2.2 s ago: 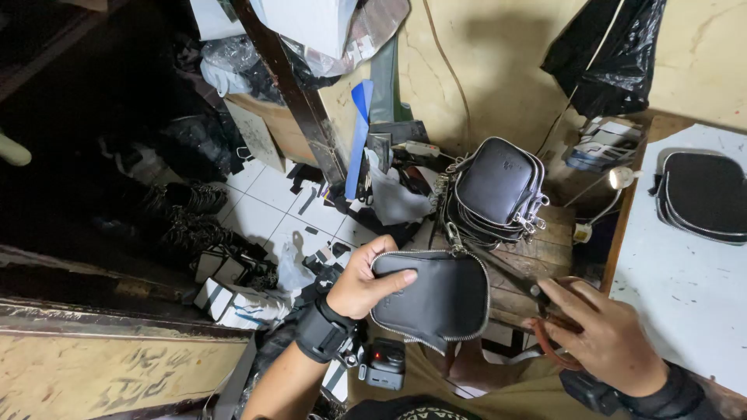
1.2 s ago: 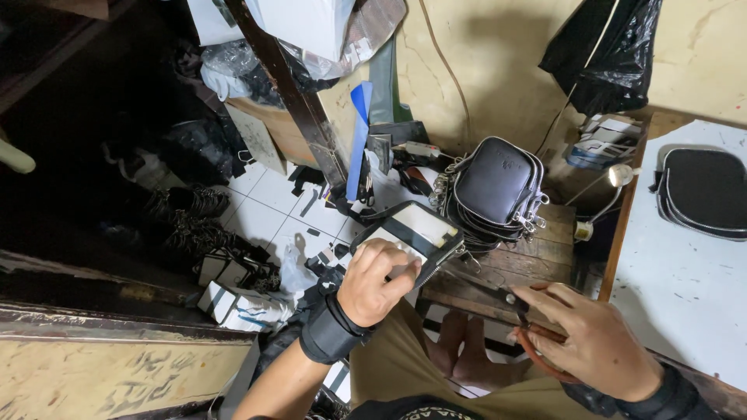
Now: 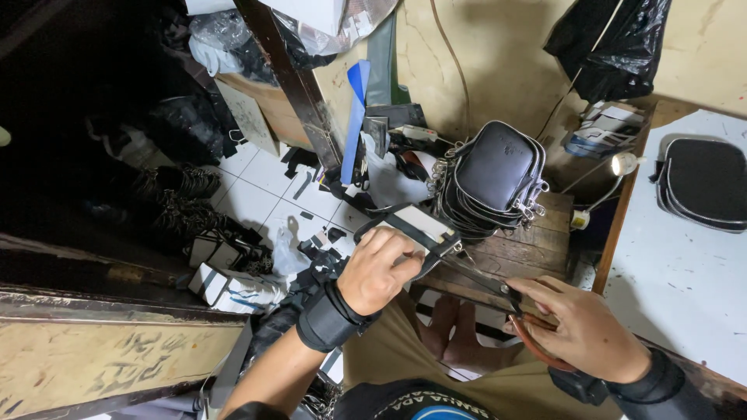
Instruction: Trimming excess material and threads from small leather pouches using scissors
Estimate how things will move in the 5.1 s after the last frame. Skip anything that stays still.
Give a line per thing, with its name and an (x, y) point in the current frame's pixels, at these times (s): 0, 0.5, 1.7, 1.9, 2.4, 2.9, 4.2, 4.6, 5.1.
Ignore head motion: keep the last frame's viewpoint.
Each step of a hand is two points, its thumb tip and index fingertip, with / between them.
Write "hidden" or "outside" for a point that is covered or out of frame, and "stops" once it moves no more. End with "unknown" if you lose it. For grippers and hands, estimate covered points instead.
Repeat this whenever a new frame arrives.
large scissors with red-orange handles: (508, 292) (506, 293) (502, 296) (500, 297) (523, 295) (513, 296) (505, 289) stops
left hand: (416, 253)/(417, 262) (417, 256)/(419, 261) (399, 258)/(419, 258) (398, 259)/(419, 258) (418, 263)/(407, 268) (422, 265)/(411, 272) (411, 259)/(415, 268) stops
right hand: (510, 329)/(503, 279) (509, 326)/(500, 283) (510, 324)/(495, 280) (511, 322)/(495, 277) (528, 328)/(516, 285) (516, 333)/(506, 283) (514, 319)/(500, 284) (510, 328)/(497, 286) (516, 321)/(504, 282)

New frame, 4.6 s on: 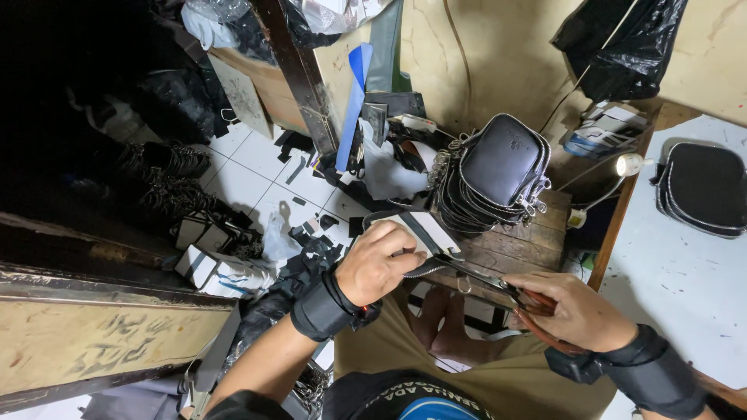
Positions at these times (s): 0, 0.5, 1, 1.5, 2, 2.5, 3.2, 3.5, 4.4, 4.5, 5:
black leather zip pouch with white striped back: (412, 241) (422, 242) (440, 246) (455, 231) (449, 249) (448, 224) (443, 228) (442, 266) (447, 276) stops
large scissors with red-orange handles: (507, 286) (506, 282) (511, 229) (525, 226) (521, 229) (546, 217) (536, 215) (534, 217) (452, 241) (457, 236) (463, 225)
left hand: (419, 256)/(425, 257) (416, 255)/(425, 259) (437, 270)/(437, 269) (419, 252)/(434, 245) (418, 240)/(428, 223) (429, 242)/(430, 230) (427, 233)/(427, 224) (395, 211)/(408, 189) (442, 238)/(444, 235) (446, 235)/(446, 233) (452, 235)/(450, 233)
right hand: (510, 323)/(498, 281) (516, 315)/(506, 277) (504, 251)/(500, 241) (493, 240)/(505, 228) (489, 250)/(499, 234) (532, 228)/(513, 220) (521, 217)/(511, 212) (493, 236)/(511, 212) (459, 257)/(446, 225) (458, 253)/(453, 226) (457, 249)/(457, 222)

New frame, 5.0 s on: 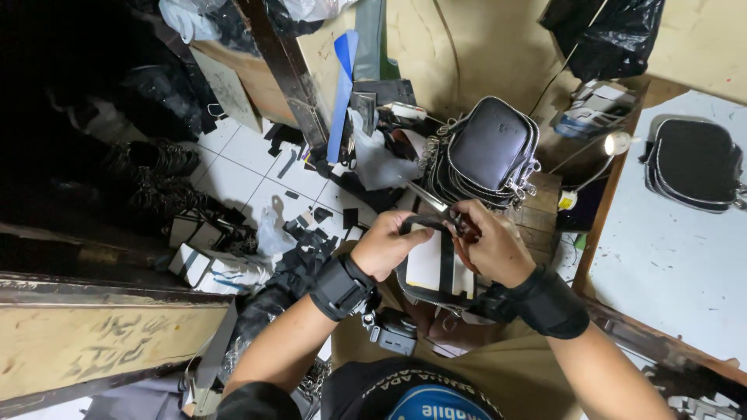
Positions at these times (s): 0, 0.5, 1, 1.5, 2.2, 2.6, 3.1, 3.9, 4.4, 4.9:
black leather zip pouch with white striped back: (437, 264) (439, 266) (439, 264) (436, 265) (432, 261) (427, 264) (425, 263) (420, 263) stops
large scissors with red-orange handles: (452, 216) (462, 216) (459, 213) (451, 223) (480, 212) (453, 220) (471, 215) (469, 216) (449, 221) (457, 218)
left hand: (441, 226)/(439, 225) (432, 230)/(436, 232) (438, 229)/(442, 227) (438, 228)/(442, 228) (425, 229)/(426, 226) (424, 230)/(424, 227) (417, 229)/(415, 225) (410, 229)/(408, 225) (412, 229)/(412, 225) (406, 230)/(405, 226)
right hand: (448, 240)/(446, 213) (446, 229)/(449, 217) (449, 231)/(454, 214) (452, 242)/(452, 214) (462, 223)/(468, 208) (454, 246)/(455, 216) (456, 231)/(464, 210) (450, 232)/(460, 212) (451, 247)/(451, 215) (439, 233)/(447, 212)

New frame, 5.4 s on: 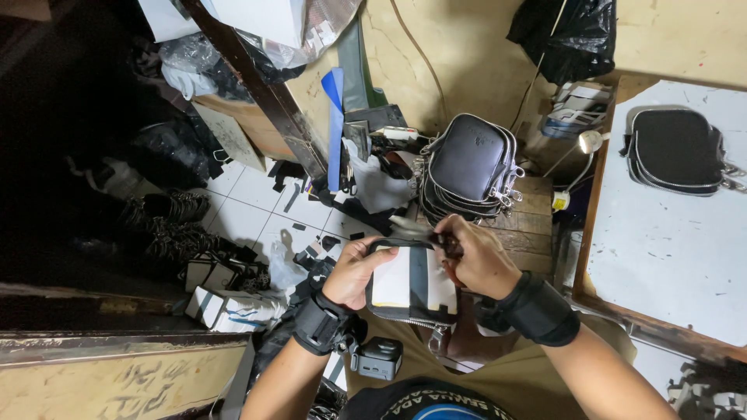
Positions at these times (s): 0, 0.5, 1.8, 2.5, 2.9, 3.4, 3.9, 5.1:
black leather zip pouch with white striped back: (412, 281) (409, 274) (631, 145) (649, 152) (649, 152) (649, 152) (650, 151) (447, 168)
large scissors with red-orange handles: (439, 238) (467, 214) (711, 123) (658, 184) (661, 220) (641, 241) (648, 249) (648, 249)
left hand: (401, 250)/(400, 246) (390, 248)/(390, 241) (383, 236)/(388, 227) (398, 228)/(400, 219) (400, 229)/(400, 220) (395, 231)/(396, 224) (409, 206)/(406, 201) (404, 191)/(407, 186)
right hand: (444, 263)/(438, 232) (452, 230)/(464, 216) (703, 152)/(707, 117) (653, 201)/(661, 178) (653, 229)/(657, 206) (637, 252)/(639, 231) (606, 192)/(621, 175) (551, 169)/(567, 132)

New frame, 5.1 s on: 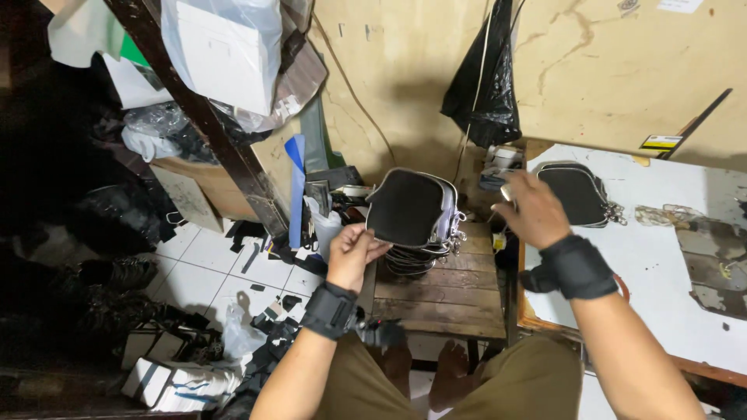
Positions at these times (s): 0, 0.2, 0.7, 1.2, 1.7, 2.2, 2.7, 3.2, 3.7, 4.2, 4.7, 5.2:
black leather zip pouch with white striped back: (409, 210) (416, 243) (395, 286) (378, 301) (379, 305) (378, 300) (375, 306) (377, 304) (378, 304) (378, 305) (376, 302) (380, 296)
left hand: (372, 231)/(375, 227) (371, 257)/(369, 253) (349, 268)/(360, 264) (358, 267)/(360, 270) (364, 269)/(367, 272) (360, 267)/(364, 271) (360, 267)/(363, 270) (361, 264)/(365, 269) (362, 265)/(366, 271) (363, 265)/(366, 271) (361, 263)/(364, 268) (365, 262)/(371, 267)
right hand: (496, 208)/(504, 178) (468, 249)/(455, 206) (422, 265)/(420, 255) (389, 274)/(389, 258) (379, 274)/(376, 275) (391, 269)/(391, 268) (381, 275)/(380, 275) (381, 274)/(381, 272) (388, 272)/(389, 272) (382, 273)/(382, 268) (381, 273)/(383, 274) (374, 271)/(377, 262)

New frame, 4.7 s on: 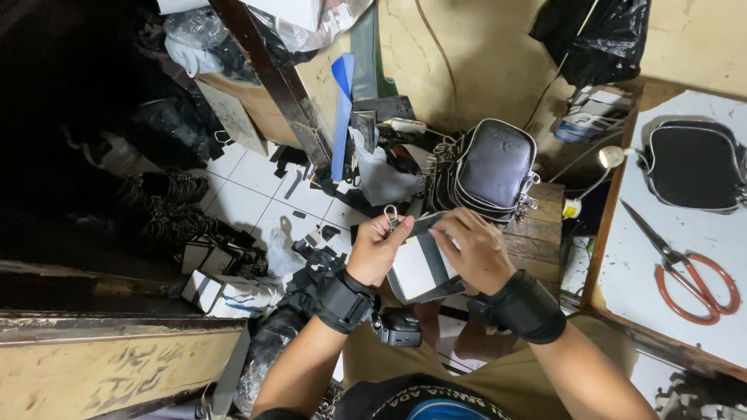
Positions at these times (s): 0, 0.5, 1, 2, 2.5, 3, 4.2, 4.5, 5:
right hand: (435, 231)/(437, 232) (428, 228)/(433, 219) (436, 225)/(438, 222) (433, 246)/(437, 247) (429, 235)/(428, 231) (427, 236)/(428, 239) (428, 234)/(428, 238) (434, 234)/(433, 233) (432, 234)/(431, 241)

